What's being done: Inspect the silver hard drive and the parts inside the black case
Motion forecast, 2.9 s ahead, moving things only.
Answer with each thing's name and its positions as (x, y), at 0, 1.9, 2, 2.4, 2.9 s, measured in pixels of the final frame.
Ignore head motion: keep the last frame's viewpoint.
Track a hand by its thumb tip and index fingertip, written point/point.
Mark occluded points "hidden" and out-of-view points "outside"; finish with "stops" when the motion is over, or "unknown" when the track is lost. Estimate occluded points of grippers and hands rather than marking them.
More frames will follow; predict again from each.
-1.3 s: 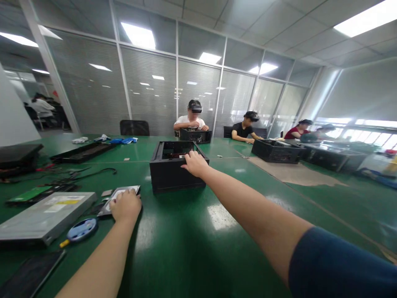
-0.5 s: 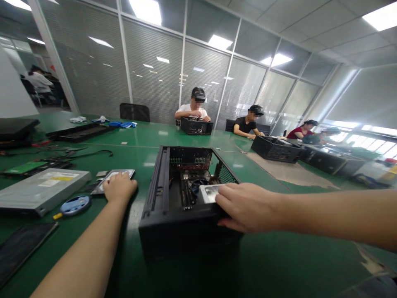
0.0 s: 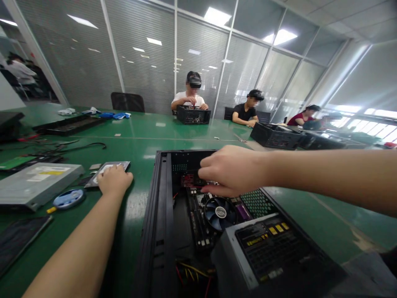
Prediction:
right hand: (205, 191)/(210, 184) (189, 169)/(185, 173) (190, 168)/(185, 171) (195, 169)/(188, 169) (199, 172)/(193, 168)

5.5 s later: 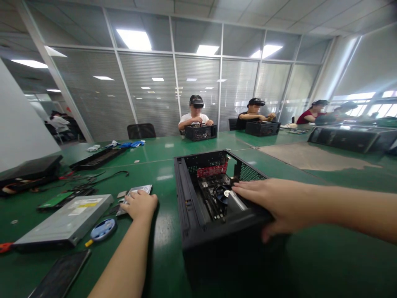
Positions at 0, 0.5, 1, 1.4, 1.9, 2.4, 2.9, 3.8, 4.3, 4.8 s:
black computer case: (226, 219) (188, 162) (187, 160) stops
silver hard drive: (135, 200) (135, 200) (135, 200) (138, 203) (181, 220) (184, 219) (200, 219) (213, 219) stops
left hand: (152, 195)/(142, 191) (152, 195)/(142, 193) (150, 195)/(140, 193) (152, 198)/(142, 195) (193, 221)/(178, 209) (192, 225)/(179, 204) (189, 211)/(197, 210) (208, 219)/(208, 210) (206, 222)/(205, 211) (205, 222)/(206, 210)
right hand: (276, 254)/(236, 196) (196, 168)/(194, 155) (195, 166)/(193, 153) (225, 202)/(221, 193) (230, 206)/(226, 203) (224, 213)/(225, 213) (221, 217)/(213, 210) (221, 214)/(215, 215) (221, 216)/(214, 214) (220, 222)/(215, 216)

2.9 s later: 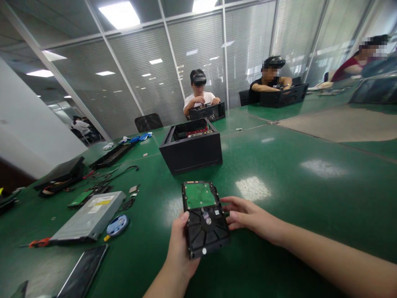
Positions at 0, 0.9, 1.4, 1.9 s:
silver hard drive: (205, 218) (221, 216) stops
left hand: (190, 212)/(202, 207) (214, 217)/(214, 206) (213, 220)/(212, 206) (212, 220)/(213, 205)

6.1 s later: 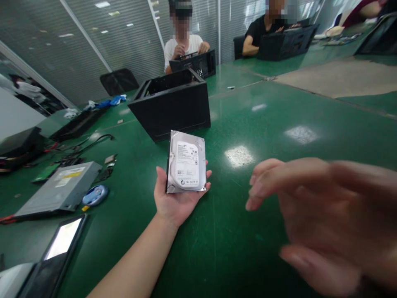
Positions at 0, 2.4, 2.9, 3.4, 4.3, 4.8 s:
silver hard drive: (187, 162) (215, 181) (213, 177) (215, 168) (213, 173) (216, 172)
right hand: (292, 243)/(304, 180) (218, 174)/(214, 177) (219, 173)/(212, 174) (227, 162)/(216, 164) (226, 176)/(216, 167) (221, 156)/(208, 167)

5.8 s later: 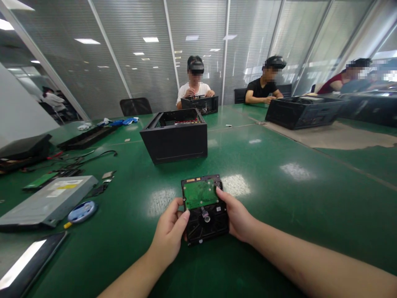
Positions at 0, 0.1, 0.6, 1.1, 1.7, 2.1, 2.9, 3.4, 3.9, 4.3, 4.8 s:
silver hard drive: (205, 209) (206, 208) (200, 206) (189, 219) (184, 208) (179, 204) (173, 204) (153, 194) (129, 194) (130, 197) (134, 197)
left hand: (191, 210)/(194, 203) (191, 209)/(194, 205) (186, 200)/(180, 188) (161, 203)/(196, 199) (160, 192)/(191, 191) (172, 193)/(182, 191) (171, 191)/(172, 190) (148, 183)/(148, 180) (129, 188)/(126, 187) (127, 188)/(116, 189) (127, 189)/(121, 188)
right hand: (215, 190)/(199, 197) (216, 188)/(199, 194) (217, 199)/(197, 193) (196, 267)/(184, 213) (203, 235)/(183, 225) (201, 229)/(182, 224) (179, 281)/(173, 223) (185, 279)/(167, 233) (186, 281)/(170, 230) (193, 265)/(176, 221) (197, 243)/(187, 210)

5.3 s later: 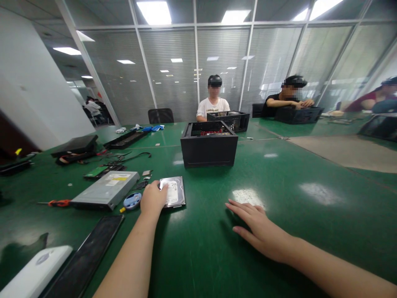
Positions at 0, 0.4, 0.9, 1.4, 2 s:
left hand: (166, 185)/(160, 183) (177, 184)/(170, 181) (185, 191)/(184, 182) (178, 208)/(188, 189) (184, 207)/(184, 182)
right hand: (237, 228)/(227, 206) (238, 231)/(227, 205) (233, 154)/(230, 146) (208, 142)/(213, 134) (215, 148)/(218, 140)

